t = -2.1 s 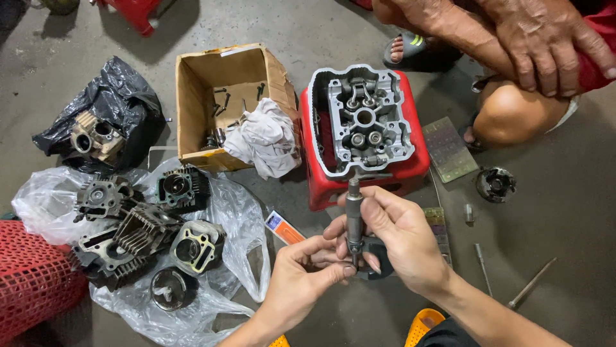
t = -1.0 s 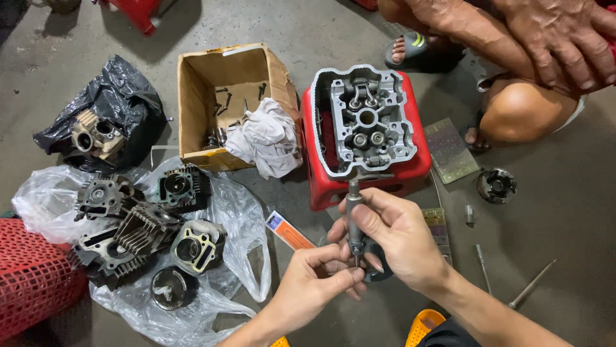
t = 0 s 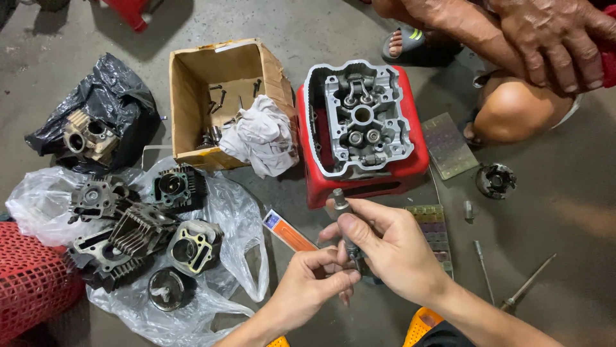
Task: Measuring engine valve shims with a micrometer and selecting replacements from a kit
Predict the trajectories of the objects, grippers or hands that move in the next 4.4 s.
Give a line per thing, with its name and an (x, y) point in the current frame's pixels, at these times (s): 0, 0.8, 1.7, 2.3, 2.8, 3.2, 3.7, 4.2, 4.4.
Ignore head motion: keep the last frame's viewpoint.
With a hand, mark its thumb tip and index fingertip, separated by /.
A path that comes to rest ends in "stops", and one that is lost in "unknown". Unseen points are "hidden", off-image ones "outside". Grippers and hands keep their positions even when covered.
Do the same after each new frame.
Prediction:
metal micrometer with black frame: (352, 243) (416, 200) (419, 192) (407, 216) (379, 226) (377, 227) (368, 233) stops
small round metal valve shim: hidden hidden hidden hidden (356, 251) (361, 260) (364, 264) stops
left hand: (353, 277)/(351, 281) (355, 227)/(352, 221) (383, 231)/(377, 220) (351, 256)/(366, 240) (349, 256)/(353, 249) (353, 266)/(356, 242) (358, 270)/(349, 255) (358, 269)/(361, 234) (358, 269)/(358, 253)
right hand: (345, 222)/(328, 218) (415, 194)/(399, 168) (423, 183)/(402, 166) (439, 182)/(391, 175) (410, 191)/(363, 185) (403, 195)/(360, 187) (383, 204)/(348, 196) (383, 198)/(347, 200) (374, 202)/(352, 204)

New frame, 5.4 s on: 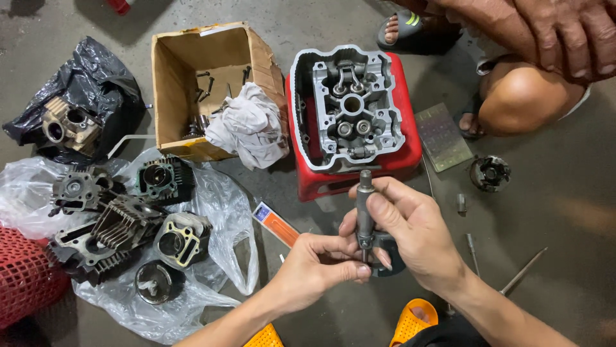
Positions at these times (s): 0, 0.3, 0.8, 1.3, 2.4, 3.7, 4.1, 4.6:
metal micrometer with black frame: (367, 227) (365, 229) (368, 227) (369, 227) (366, 230) (397, 238) (389, 232) (385, 226)
left hand: (362, 274)/(371, 262) (363, 272)/(373, 264) (363, 273)/(369, 264) (362, 270)/(369, 262) (363, 269)/(356, 266) (362, 240)/(370, 230) (370, 256)/(369, 253) (367, 257)/(368, 251)
right hand: (373, 198)/(354, 196) (374, 198)/(348, 200) (396, 183)/(360, 182) (394, 182)/(356, 179) (363, 207)/(350, 207) (396, 246)/(399, 239) (386, 242)/(395, 228) (381, 237)/(390, 226)

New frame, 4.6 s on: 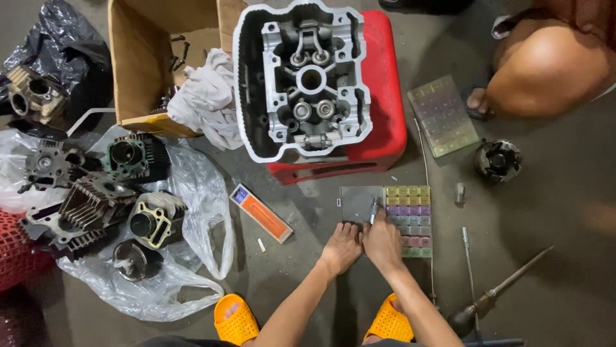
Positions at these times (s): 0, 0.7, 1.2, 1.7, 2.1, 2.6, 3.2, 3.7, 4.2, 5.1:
metal micrometer with black frame: (373, 214) (368, 213) (367, 218) (365, 225) stops
small round metal valve shim: hidden hidden hidden (310, 295) (313, 290) (323, 281) (315, 104) stops
left hand: (352, 246)/(353, 239) (336, 247)/(336, 243) (284, 285)/(289, 266) (285, 308)/(298, 265) (284, 301)/(295, 260) (300, 291)/(305, 276) (299, 323)/(308, 306) (298, 325)/(308, 298) (297, 327)/(305, 298) (291, 324)/(296, 300)
right hand: (366, 227)/(379, 214) (363, 227)/(373, 221) (363, 230)/(369, 218) (304, 319)/(296, 290) (311, 306)/(302, 290) (318, 288)/(320, 284) (317, 108)/(309, 102) stops

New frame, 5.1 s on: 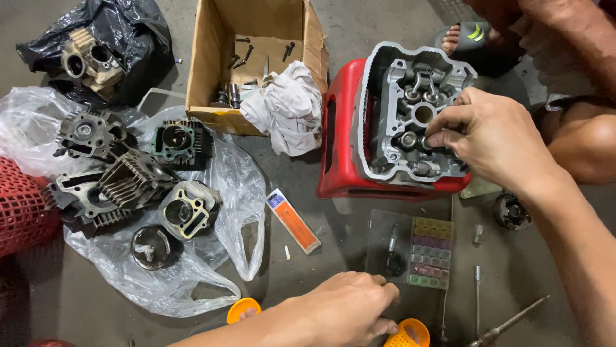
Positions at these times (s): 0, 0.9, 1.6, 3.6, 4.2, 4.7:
long thin magnetic pickup rod: (450, 275) (450, 275) (449, 263) hidden (540, 242) outside
left hand: (388, 329)/(383, 308) (374, 329)/(370, 302) (303, 290)/(308, 293) (379, 250)/(381, 243) (391, 275)/(368, 277) (401, 310)/(415, 271)
right hand: (439, 142)/(433, 138) (508, 121)/(509, 126) (456, 258)/(456, 256) unknown

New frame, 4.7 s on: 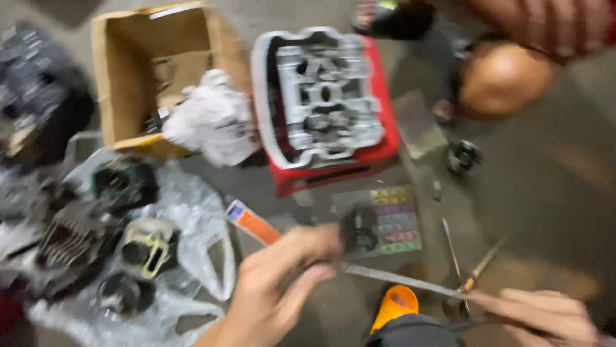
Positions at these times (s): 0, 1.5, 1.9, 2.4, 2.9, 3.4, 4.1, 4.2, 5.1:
metal micrometer with black frame: (364, 231) (364, 231) (359, 224) (407, 251) (495, 262) (328, 294) (338, 270) (340, 270) (335, 265)
long thin magnetic pickup rod: (419, 283) (539, 215) (409, 253) stops
small round metal valve shim: hidden hidden hidden (346, 262) (347, 272) (339, 292) (346, 283) (347, 283) (350, 277)
left hand: (328, 270)/(330, 231) (366, 268)/(363, 265) (346, 256)/(358, 257) (327, 273)/(335, 269) (331, 293)/(339, 266) (327, 310)/(319, 285) (333, 301)/(337, 252) (333, 304)/(341, 235) (340, 296)/(339, 298)
right hand: (501, 317)/(482, 293) (447, 261)/(445, 250) (376, 242)/(376, 235) (403, 255)/(401, 243) (515, 271)/(477, 195) (374, 285)/(316, 234) (355, 236)/(338, 216) (361, 229)/(329, 210) (350, 229)/(346, 225)

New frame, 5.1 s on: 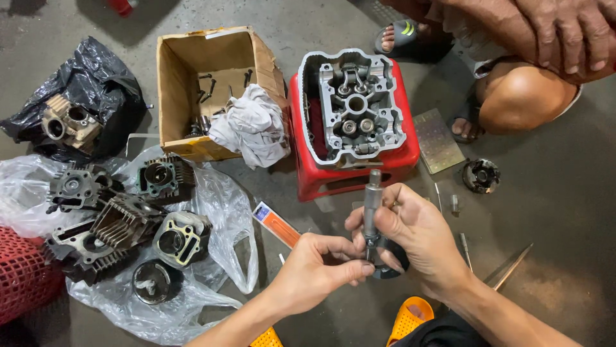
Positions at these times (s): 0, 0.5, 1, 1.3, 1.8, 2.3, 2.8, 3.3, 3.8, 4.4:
metal micrometer with black frame: (373, 226) (370, 227) (377, 225) (393, 207) (383, 219) (377, 209) stops
left hand: (366, 270)/(365, 272) (367, 271)/(367, 272) (368, 275)/(355, 275) (361, 275)/(354, 278) (356, 271)/(353, 271) (350, 260)/(348, 260) (345, 265)/(345, 263) (346, 255)/(347, 257) (362, 256)/(362, 257) (334, 244)/(337, 257)
right hand: (381, 205)/(374, 207) (405, 185)/(364, 182) (370, 215)/(347, 215) (366, 232)/(356, 223) (373, 240)/(384, 217) (369, 233)/(374, 216) (370, 237)/(369, 230) (368, 238)/(367, 233) (369, 232)/(373, 233) (369, 235)/(366, 230)

